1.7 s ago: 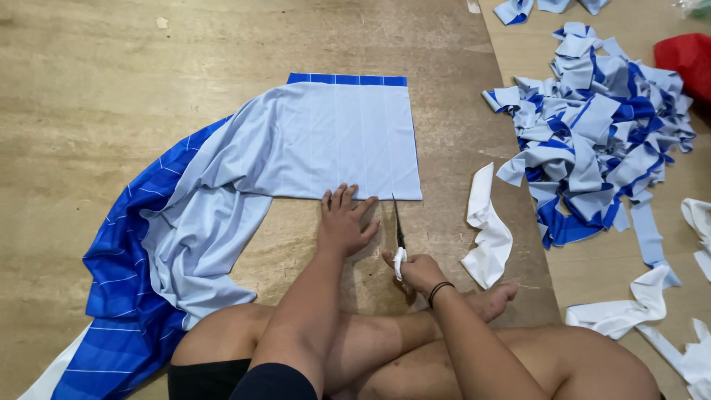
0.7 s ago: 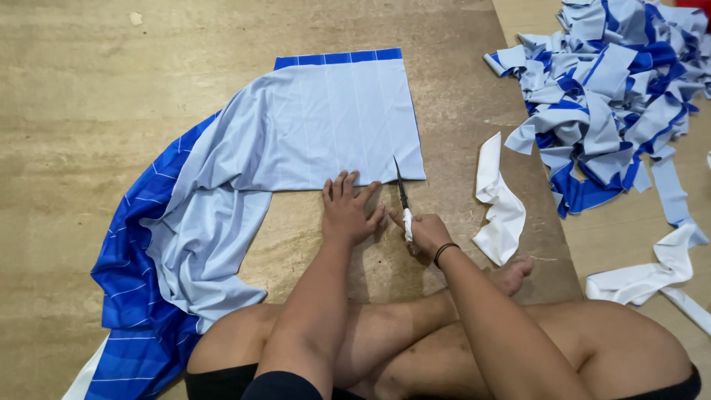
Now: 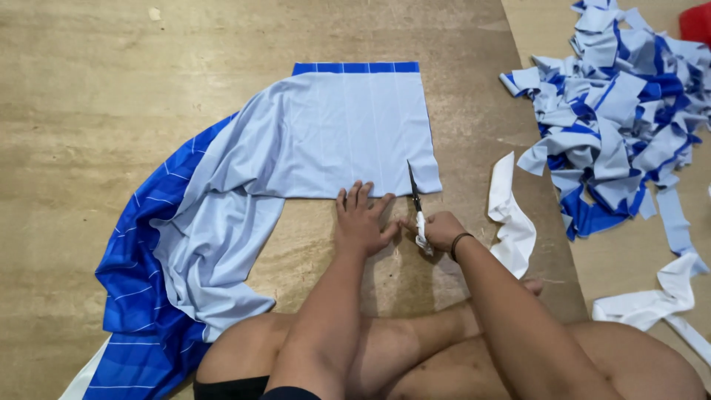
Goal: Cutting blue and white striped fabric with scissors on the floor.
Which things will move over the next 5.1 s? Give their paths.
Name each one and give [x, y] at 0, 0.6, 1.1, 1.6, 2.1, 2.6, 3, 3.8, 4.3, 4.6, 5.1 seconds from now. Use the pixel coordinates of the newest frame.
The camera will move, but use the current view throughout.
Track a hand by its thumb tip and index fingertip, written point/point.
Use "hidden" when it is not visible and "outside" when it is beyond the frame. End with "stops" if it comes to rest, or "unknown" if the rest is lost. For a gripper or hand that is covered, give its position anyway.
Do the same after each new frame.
scissors with white-wrapped handles: [418, 208] [416, 178] [416, 164] [407, 153] [404, 129] [403, 117] [404, 112] [400, 90] [410, 116] [417, 170] [421, 224]
light and dark blue fabric strip: hidden hidden hidden hidden hidden hidden [424, 74] [424, 74] [428, 97] [433, 129] [433, 169]
right hand: [401, 221]/[421, 240] [398, 186]/[417, 211] [397, 176]/[414, 194] [394, 158]/[407, 179] [390, 132]/[404, 157] [384, 121]/[401, 141] [384, 113]/[399, 133] [379, 96]/[398, 114] [389, 125]/[412, 140] [396, 181]/[420, 196] [399, 236]/[417, 258]

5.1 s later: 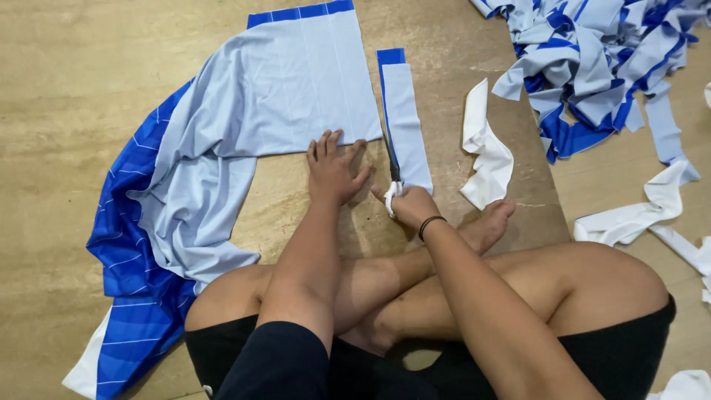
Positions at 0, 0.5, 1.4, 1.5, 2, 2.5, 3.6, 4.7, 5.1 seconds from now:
scissors with white-wrapped handles: [396, 178] [373, 187] [365, 166] [365, 162] [363, 143] [359, 123] [345, 93] [341, 70] [335, 50]
left hand: [370, 169]/[362, 142] [350, 162]/[349, 135] [353, 164]/[352, 136] [353, 165]/[351, 137] [357, 158]/[352, 137] [358, 164]/[352, 142] [350, 173]/[345, 148] [351, 185]/[345, 154] [351, 181]/[345, 153]
right hand: [375, 191]/[395, 212] [356, 197]/[377, 220] [348, 178]/[369, 202] [348, 177]/[368, 199] [348, 158]/[365, 178] [341, 134]/[367, 157] [323, 102]/[349, 126] [319, 75]/[343, 95] [314, 54]/[336, 77]

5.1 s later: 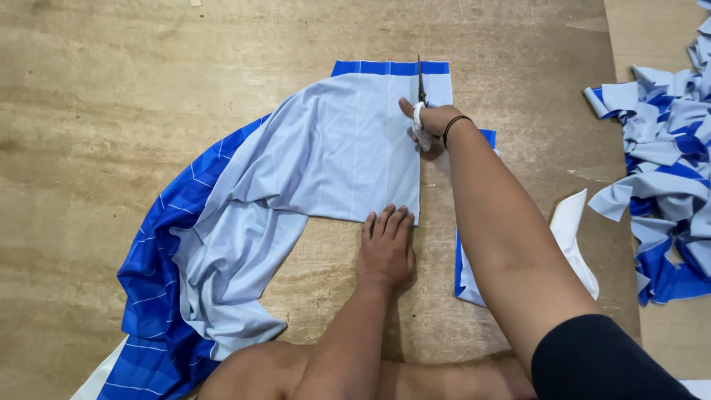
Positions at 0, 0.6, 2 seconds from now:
scissors with white-wrapped handles: [421, 100] [476, 145] [575, 262]
light and dark blue fabric strip: [438, 98] [491, 130] [556, 239]
right hand: [397, 101]/[414, 127] [449, 152]/[466, 168] [615, 305]/[618, 289]

